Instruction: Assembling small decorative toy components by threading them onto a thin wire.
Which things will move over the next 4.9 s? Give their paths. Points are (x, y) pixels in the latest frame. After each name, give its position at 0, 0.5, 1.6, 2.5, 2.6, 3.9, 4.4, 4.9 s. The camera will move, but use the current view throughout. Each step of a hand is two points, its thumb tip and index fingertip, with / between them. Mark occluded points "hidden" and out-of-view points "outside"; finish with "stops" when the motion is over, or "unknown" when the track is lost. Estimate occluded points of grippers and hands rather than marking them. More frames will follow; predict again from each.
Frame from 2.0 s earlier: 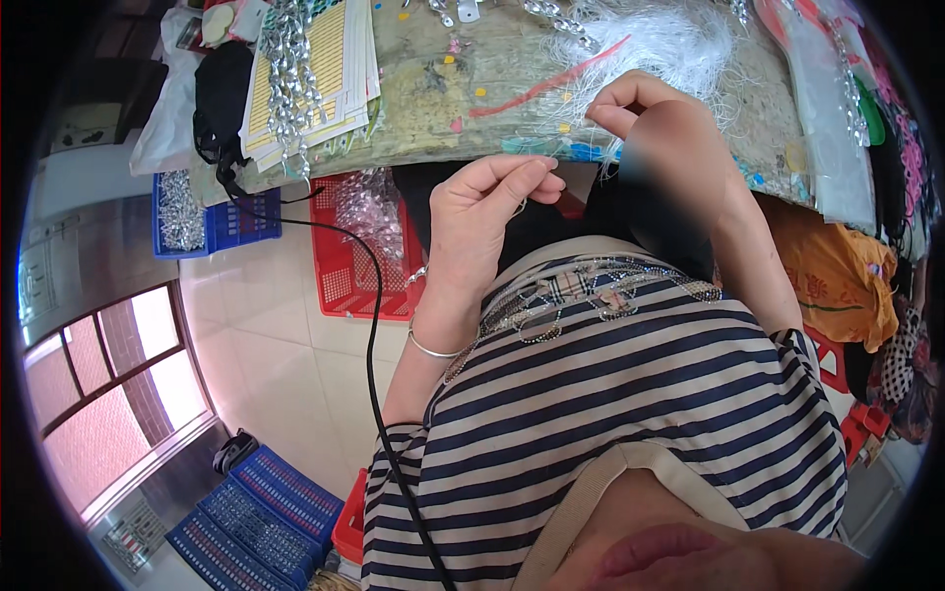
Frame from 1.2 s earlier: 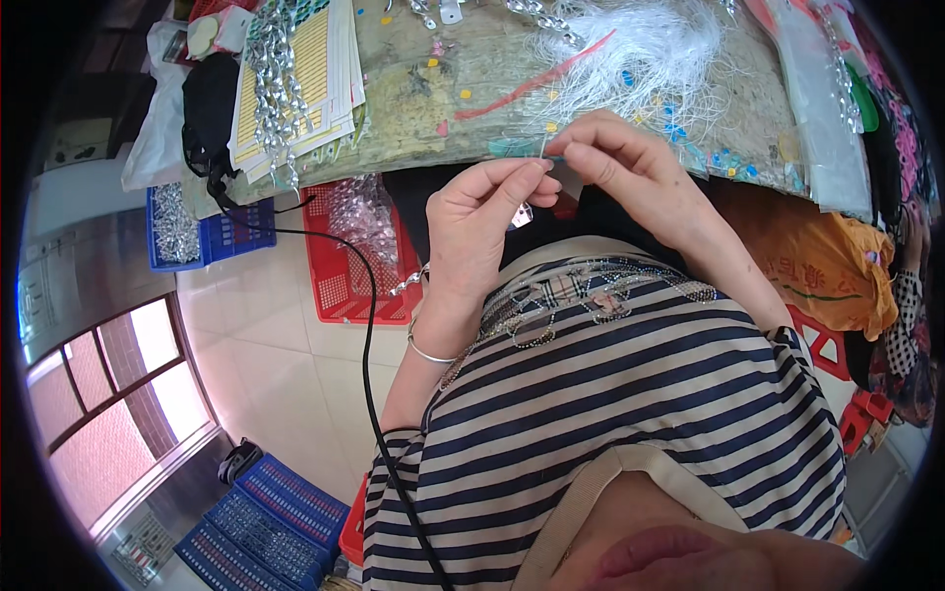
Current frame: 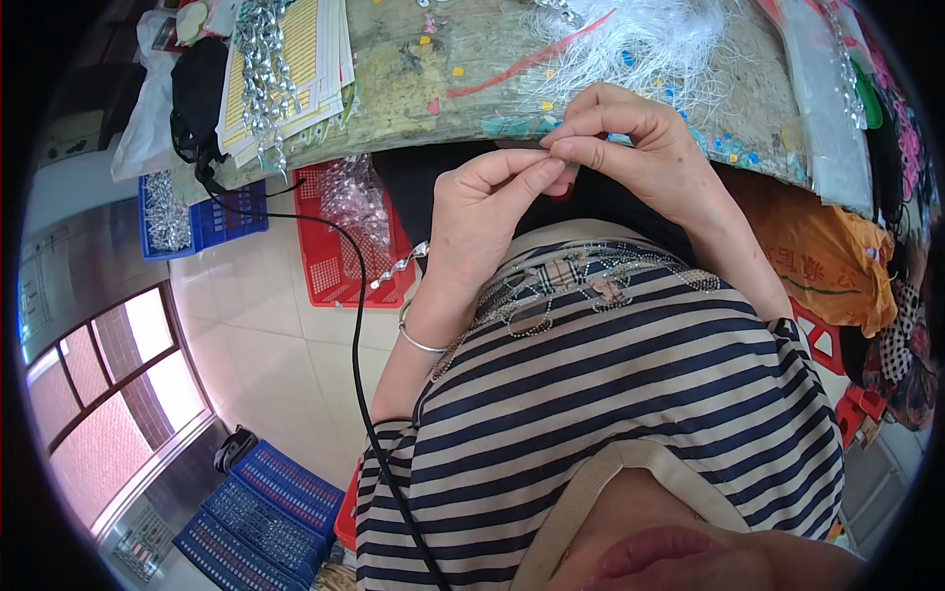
silver twisted ornament: (415, 254) (414, 254) (427, 252) (427, 258) (427, 258) (432, 256) (429, 245) (436, 250)
thin white string: (552, 152) (561, 150) (570, 152) (571, 156) (571, 156) (581, 168) (608, 158) (563, 152)
left hand: (553, 168)/(560, 158) (555, 164)/(561, 151) (552, 160)/(560, 153) (546, 158)/(551, 148) (548, 160)/(553, 149) (576, 183)/(579, 172) (564, 179)/(563, 166) (557, 166)/(566, 160)
right hand: (568, 151)/(554, 144) (573, 141)/(564, 138) (591, 151)/(581, 150) (595, 155)/(586, 151) (595, 155)/(586, 152) (598, 172)/(588, 165) (655, 137)/(641, 158) (588, 183)/(585, 177)

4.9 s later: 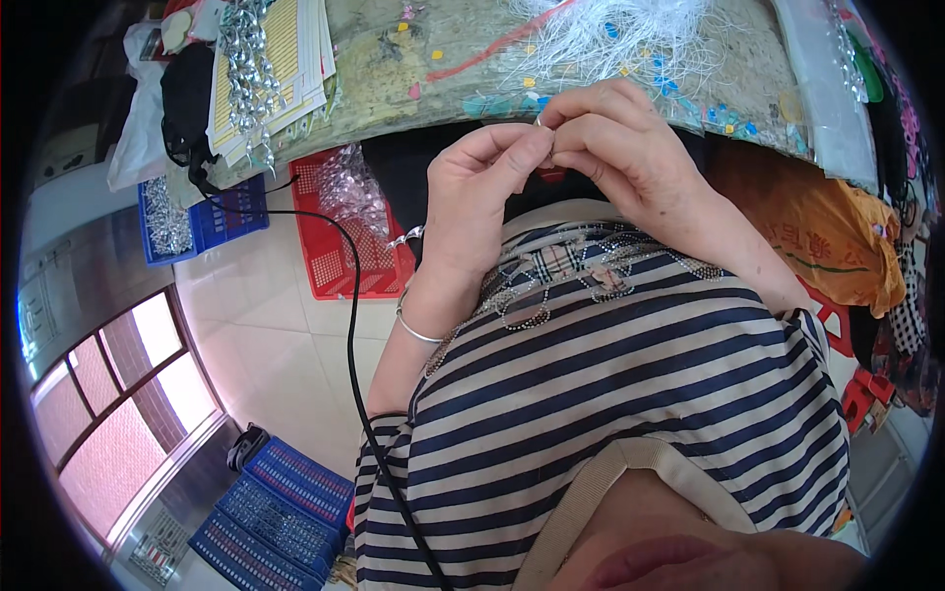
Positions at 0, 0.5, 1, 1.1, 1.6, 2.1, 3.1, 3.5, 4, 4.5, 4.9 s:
thin white string: (540, 126) (555, 126) (555, 135) (553, 130) (546, 127) (553, 128) (551, 131) (548, 121) (569, 145) (550, 156) (564, 149)
left hand: (536, 140)/(546, 134) (549, 144)/(552, 146) (554, 146)/(557, 149) (549, 144)/(552, 145) (548, 148)/(545, 139) (550, 145)/(556, 136) (554, 146)/(555, 137) (545, 144)/(546, 135) (542, 150)/(545, 144) (544, 161)/(549, 164) (538, 159)/(545, 164)
right hand: (569, 156)/(565, 149) (574, 132)/(574, 147) (561, 120)/(555, 131) (569, 113)/(557, 119) (576, 132)/(564, 125) (571, 138)/(578, 128) (565, 134)/(559, 133) (568, 137)/(559, 131) (554, 167)/(537, 141) (562, 174)/(551, 158) (592, 133)/(592, 141)

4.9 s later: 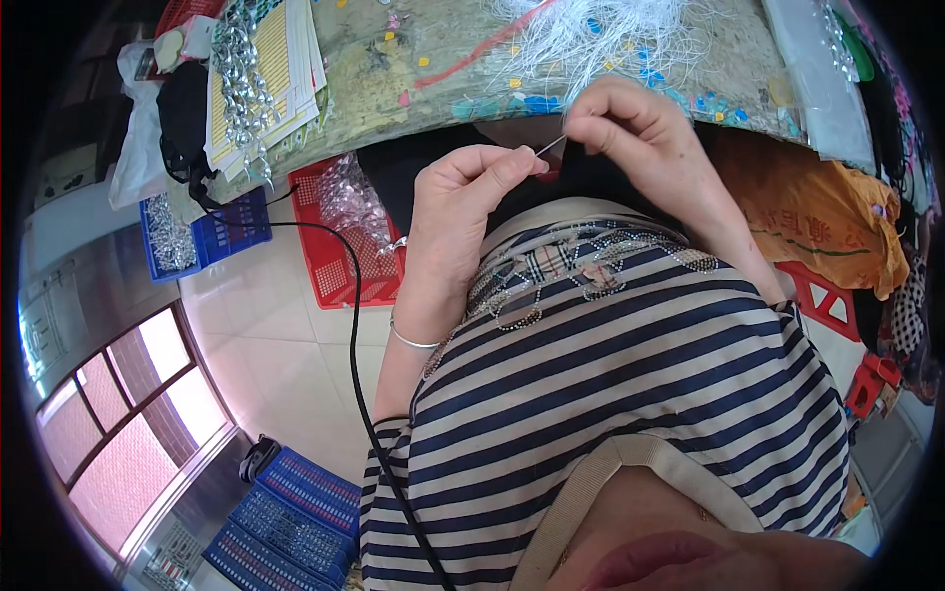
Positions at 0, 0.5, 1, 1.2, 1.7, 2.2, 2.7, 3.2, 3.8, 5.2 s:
silver twisted ornament: (402, 242) (390, 241) (400, 249) (497, 199) (465, 150) (219, 88) (223, 68) hidden hidden hidden
thin white string: (551, 145) (554, 131) (572, 140) (559, 137) (558, 45) hidden hidden hidden hidden hidden
left hand: (525, 157)/(533, 161) (524, 154)/(533, 160) (538, 196)/(549, 182) (524, 214)/(534, 172) (436, 203)/(441, 201) (244, 124)/(250, 118) (220, 103)/(217, 95) (241, 99)/(228, 93) (226, 91)/(220, 96) (473, 110)/(483, 105)
right hand: (577, 128)/(578, 136) (592, 108)/(589, 116) (668, 34)/(658, 61) (670, 9)/(659, 36) outside (536, 37)/(520, 45) (498, 19)/(492, 23) outside unknown

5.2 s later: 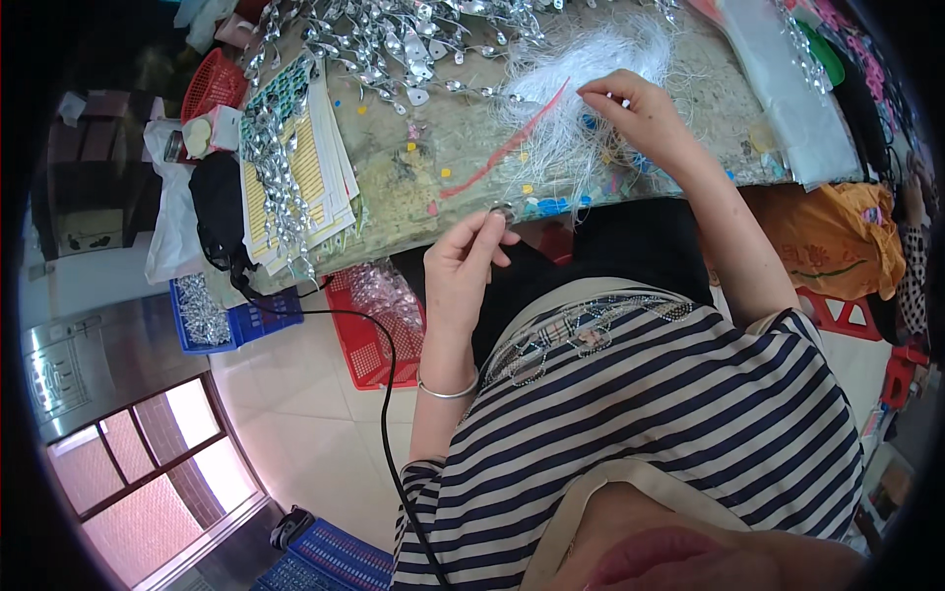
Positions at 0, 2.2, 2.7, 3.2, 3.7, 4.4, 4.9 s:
silver twisted ornament: (499, 216) (478, 225) (494, 229) (481, 296) (492, 300) stops
thin white string: hidden (559, 185) (533, 230) (526, 207) (513, 228) (520, 217) (523, 220)
left hand: (494, 222)/(502, 214) (506, 223)/(520, 218) (525, 237)/(534, 239) (489, 239)/(495, 217) (504, 246)/(498, 211) stops
right hand: (591, 101)/(584, 91) (618, 160)/(611, 157) (548, 238)/(539, 225) (558, 206)/(552, 207) (541, 229)/(537, 222) (550, 224)/(553, 220) (552, 223)/(555, 222)

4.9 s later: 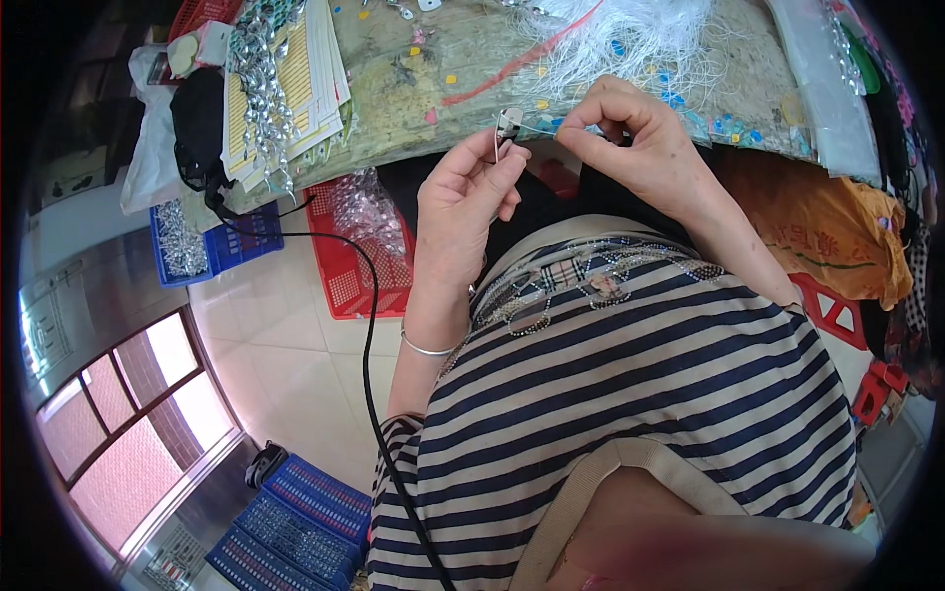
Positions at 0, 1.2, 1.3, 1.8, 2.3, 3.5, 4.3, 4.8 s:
silver twisted ornament: (492, 216) (507, 199) (510, 201) (495, 213) (475, 180) (425, 258) stops
thin white string: (537, 131) (566, 152) (563, 157) (549, 179) (558, 150) (548, 167) (551, 168) (549, 190)
left hand: (517, 161)/(509, 129) (544, 196)/(548, 155) (552, 194)/(558, 159) (506, 187)/(512, 180) (517, 176)/(522, 160) (568, 190)/(576, 187) (557, 194)/(569, 193) (568, 216)/(576, 216)
right hand: (570, 140)/(573, 139) (557, 128)/(554, 130) (552, 132)/(548, 135) (595, 171)/(593, 166) (626, 123)/(621, 126) (545, 140)/(544, 153) (555, 132)/(547, 149) (546, 169)/(546, 180)

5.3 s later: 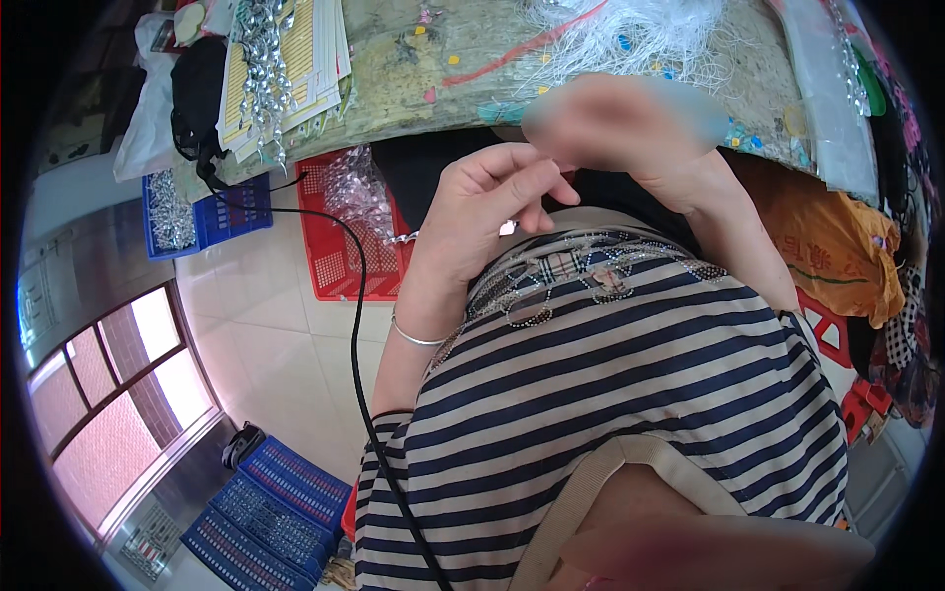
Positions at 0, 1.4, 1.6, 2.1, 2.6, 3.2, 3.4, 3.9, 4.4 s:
thin white string: (554, 161) (559, 133) (562, 136) (553, 136) (560, 134) (553, 137) (561, 141) (564, 142) (554, 117)
left hand: (552, 173)/(567, 174) (545, 152)/(548, 149) (551, 157)/(552, 150) (542, 151)/(541, 139) stops
right hand: (561, 128)/(558, 143) (575, 118)/(560, 126) (577, 118)/(561, 125) (571, 136)/(561, 134) (575, 134)/(567, 136) (588, 140)/(565, 128) (582, 149)/(560, 129) (593, 134)/(596, 129) (600, 125)/(590, 139)

